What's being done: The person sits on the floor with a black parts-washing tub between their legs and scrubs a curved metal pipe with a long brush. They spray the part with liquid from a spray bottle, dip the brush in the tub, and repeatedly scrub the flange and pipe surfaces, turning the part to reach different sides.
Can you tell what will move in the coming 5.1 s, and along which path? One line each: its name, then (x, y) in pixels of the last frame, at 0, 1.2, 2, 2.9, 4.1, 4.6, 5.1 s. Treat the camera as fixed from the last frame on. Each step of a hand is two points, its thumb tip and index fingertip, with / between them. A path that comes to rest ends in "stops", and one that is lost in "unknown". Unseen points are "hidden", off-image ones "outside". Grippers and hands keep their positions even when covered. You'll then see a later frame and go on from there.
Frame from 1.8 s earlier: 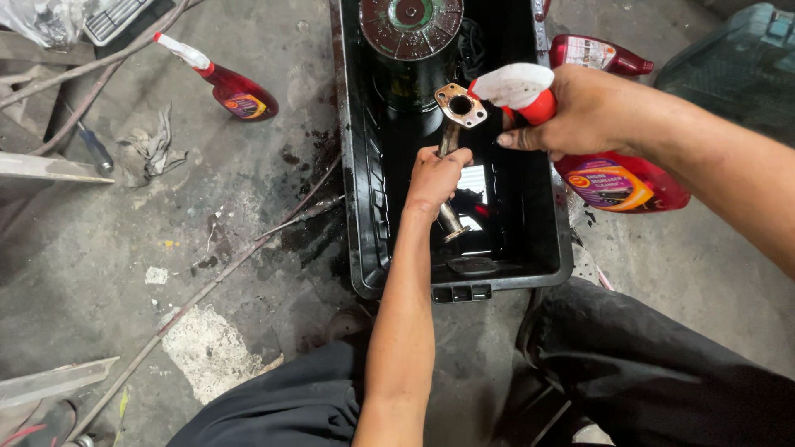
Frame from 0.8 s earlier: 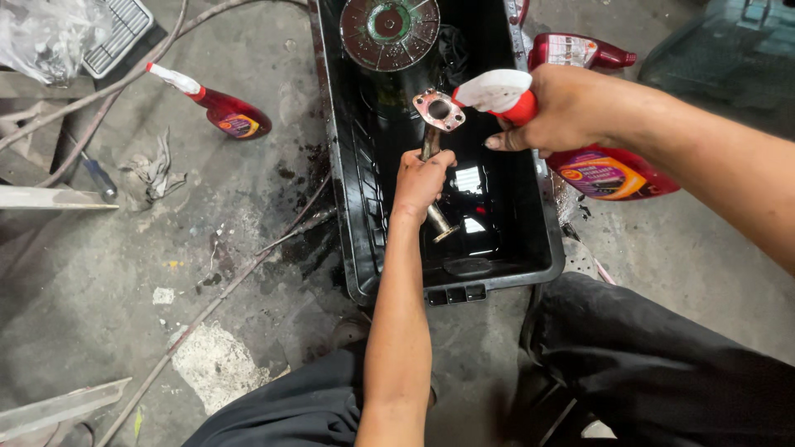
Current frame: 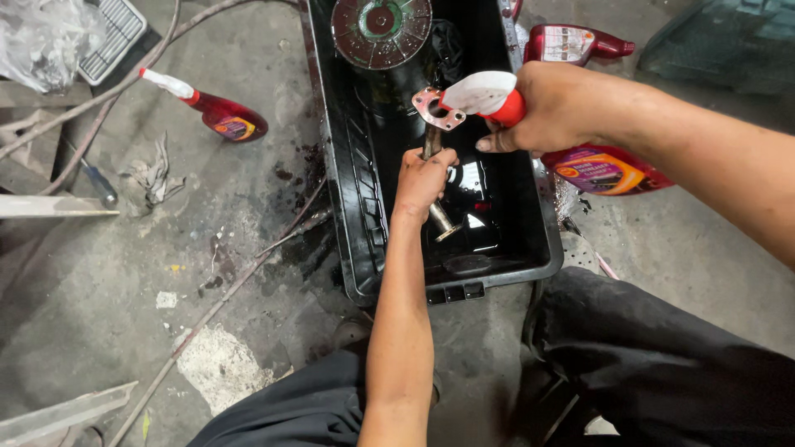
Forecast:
curved metal pipe with flanges: (432, 159) (376, 134) (373, 137) (375, 139) (364, 143) (364, 147) (359, 148)
red spray bottle with white trigger head: (578, 147) (602, 234) (594, 227) (586, 226) (714, 191) (609, 195) (609, 195)
pink toothbrush: (604, 266) (604, 266) (604, 266) (604, 266) (604, 266) (604, 263) (625, 276)
left hand: (453, 156)/(449, 168) (396, 111)/(386, 133) (391, 114)/(381, 137) (393, 115)/(384, 137) (382, 125)/(375, 147) (383, 129)/(375, 152) (378, 133)/(371, 153)
right hand: (485, 151)/(510, 135) (498, 245)/(504, 221) (500, 240)/(506, 219) (496, 245)/(495, 214) (647, 202)/(674, 186) (609, 278)/(622, 264) (642, 303)/(646, 289)

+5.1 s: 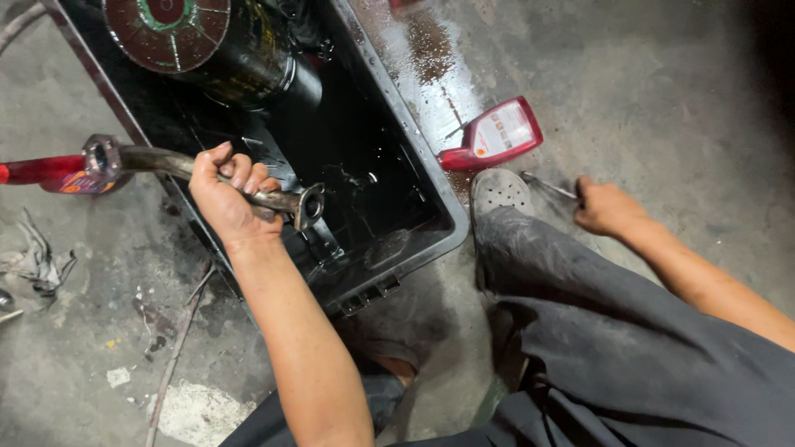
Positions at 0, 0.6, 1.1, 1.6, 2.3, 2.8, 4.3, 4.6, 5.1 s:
curved metal pipe with flanges: (205, 171) (200, 175) (183, 168) (155, 158) (169, 173) (178, 169) (191, 172) (191, 171) (183, 186)
pink toothbrush: (556, 190) (569, 79) (361, 152) (319, 198) (300, 202) (303, 194) (308, 190) (309, 176) (309, 177)
left hand: (219, 146)/(222, 172) (210, 146)/(217, 174) (183, 137)/(196, 165) (108, 120)/(158, 142) (118, 155)/(177, 162) (124, 154)/(182, 160) (134, 157)/(188, 166) (132, 161)/(188, 167) (128, 179)/(189, 182)
right hand: (581, 210)/(583, 193) (601, 97)/(610, 80) (447, 133)/(446, 104) (396, 193)/(387, 177) (345, 204)/(343, 197) (334, 202)/(342, 195) (348, 194)/(338, 185) (360, 186)/(334, 176) (361, 186)/(328, 176)

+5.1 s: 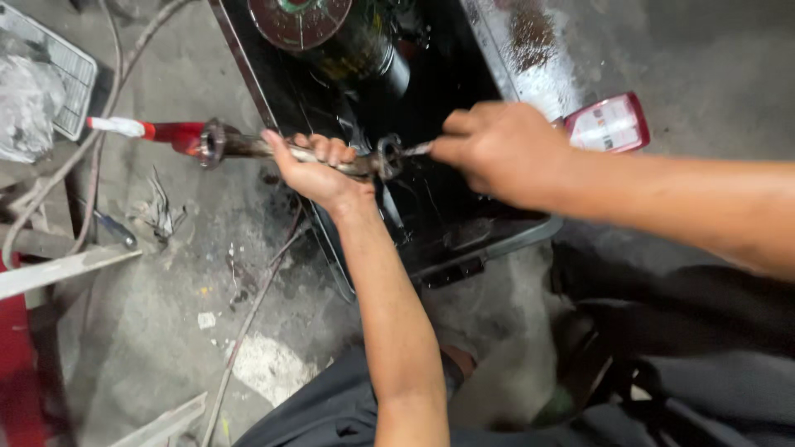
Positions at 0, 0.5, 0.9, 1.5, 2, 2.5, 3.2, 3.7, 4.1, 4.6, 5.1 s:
curved metal pipe with flanges: (298, 153) (304, 151) (309, 148) (296, 158) (286, 153) (286, 155) (293, 154) (285, 160) (283, 160) (295, 158) (306, 147)
pink toothbrush: (425, 148) (428, 142) (424, 134) (413, 159) (422, 134) (433, 123) (438, 126) (432, 168) (424, 158) (451, 156) (429, 159)
left hand: (257, 141)/(303, 149) (257, 135)/(302, 144) (257, 132)/(304, 146) (253, 144)/(296, 145) (242, 141)/(289, 148) (240, 139)/(288, 146) (246, 142)/(293, 145) (238, 152)/(286, 148) (240, 151)/(286, 146) (248, 148)/(293, 143) (261, 137)/(307, 137)
right hand: (465, 165)/(435, 151) (448, 157)/(434, 152) (464, 156)/(447, 143) (427, 166)/(430, 161) (455, 148)/(450, 138) (482, 131)/(476, 127) (490, 141)/(475, 129) (459, 171)/(471, 179) (473, 176)/(427, 150) (461, 157)/(443, 173) (452, 175)/(452, 160)

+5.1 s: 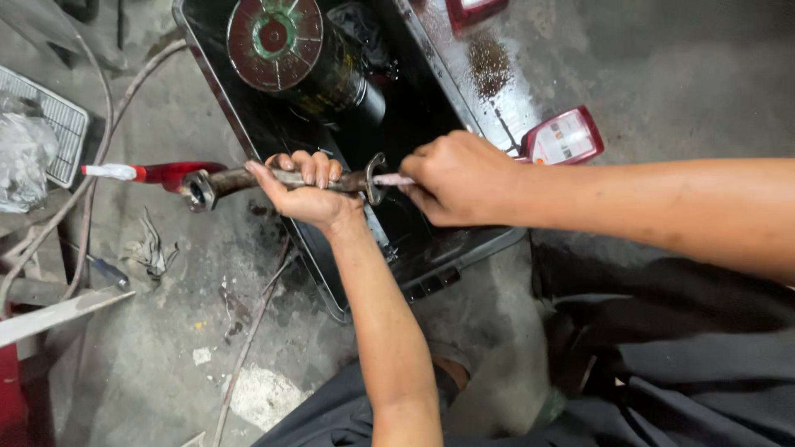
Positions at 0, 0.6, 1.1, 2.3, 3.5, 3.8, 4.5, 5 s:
curved metal pipe with flanges: (286, 178) (280, 179) (286, 175) (279, 184) (267, 181) (261, 191) (269, 189) (294, 178)
pink toothbrush: (396, 180) (394, 170) (388, 184) (392, 172) (375, 164) (384, 161) (391, 171) (398, 173)
left hand: (243, 172)/(286, 169) (240, 171)/(280, 166) (243, 165)/(283, 167) (242, 164)/(280, 173) (226, 169)/(268, 174) (224, 177)/(266, 178) (237, 175)/(277, 176) (251, 164)/(291, 171)
right hand: (417, 193)/(417, 179) (407, 188)/(414, 190) (423, 191)/(419, 177) (438, 176)/(406, 151) (409, 173)/(385, 153) (417, 167)/(393, 148) (411, 182)/(416, 172) (424, 181)/(414, 173)

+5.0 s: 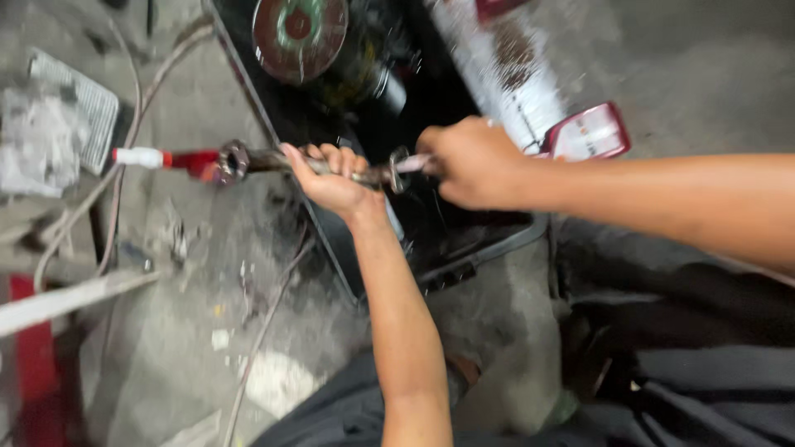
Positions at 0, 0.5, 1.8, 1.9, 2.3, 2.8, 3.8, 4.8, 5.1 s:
curved metal pipe with flanges: (314, 165) (314, 167) (289, 180) (301, 169) (306, 170) (288, 181) (270, 185) (296, 161) (294, 167)
pink toothbrush: (419, 163) (417, 168) (401, 179) (399, 165) (406, 169) (410, 164) (443, 152) (452, 137) (463, 142)
left hand: (273, 149)/(312, 158) (273, 155)/(308, 161) (254, 163)/(292, 172) (262, 157)/(299, 167) (270, 156)/(307, 168) (257, 166)/(297, 171) (229, 163)/(261, 162) (261, 144)/(299, 153) (262, 153)/(299, 160)
right hand: (445, 172)/(435, 163) (447, 172)/(423, 166) (439, 194)/(417, 172) (427, 182)/(411, 162) (449, 186)/(420, 169) (458, 176)/(422, 154) (489, 160)/(455, 149) (494, 151)/(472, 137) (500, 148)/(479, 137)

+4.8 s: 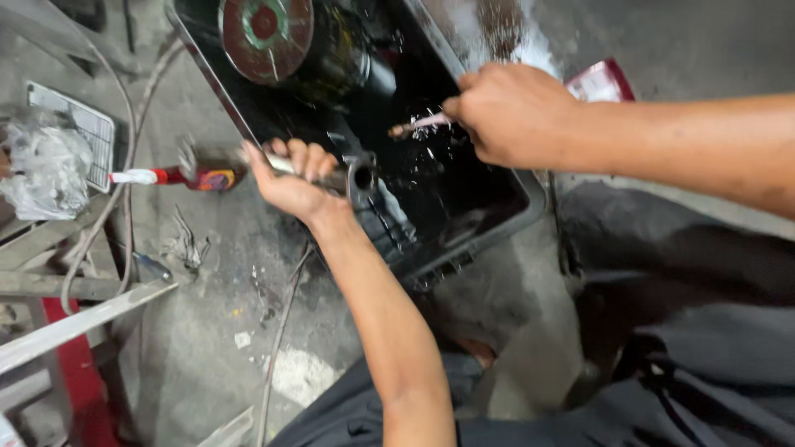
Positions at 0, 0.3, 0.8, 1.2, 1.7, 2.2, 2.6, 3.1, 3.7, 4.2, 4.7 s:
curved metal pipe with flanges: (278, 163) (277, 170) (282, 182) (299, 192) (308, 186) (314, 177) (318, 173) stops
pink toothbrush: (431, 120) (444, 124) (452, 138) (400, 159) (401, 140) (404, 155) (407, 150) (401, 166) (410, 150) stops
left hand: (240, 150)/(280, 154) (244, 158)/(281, 162) (249, 180)/(282, 172) (267, 202)/(299, 182) (271, 188)/(307, 173) (281, 181)/(318, 173) (281, 174)/(316, 166) (287, 177)/(322, 173) (279, 169)/(315, 163) (278, 167)/(315, 161) (275, 164)/(312, 159)
right hand: (477, 130)/(453, 118) (482, 127)/(460, 117) (483, 160)/(473, 153) (432, 173)/(418, 154) (428, 167)/(416, 147) (425, 173)/(412, 156) (430, 172)/(421, 155) (428, 182)/(414, 161) (441, 166)/(421, 142) (446, 165)/(426, 140) (448, 166)/(426, 143)

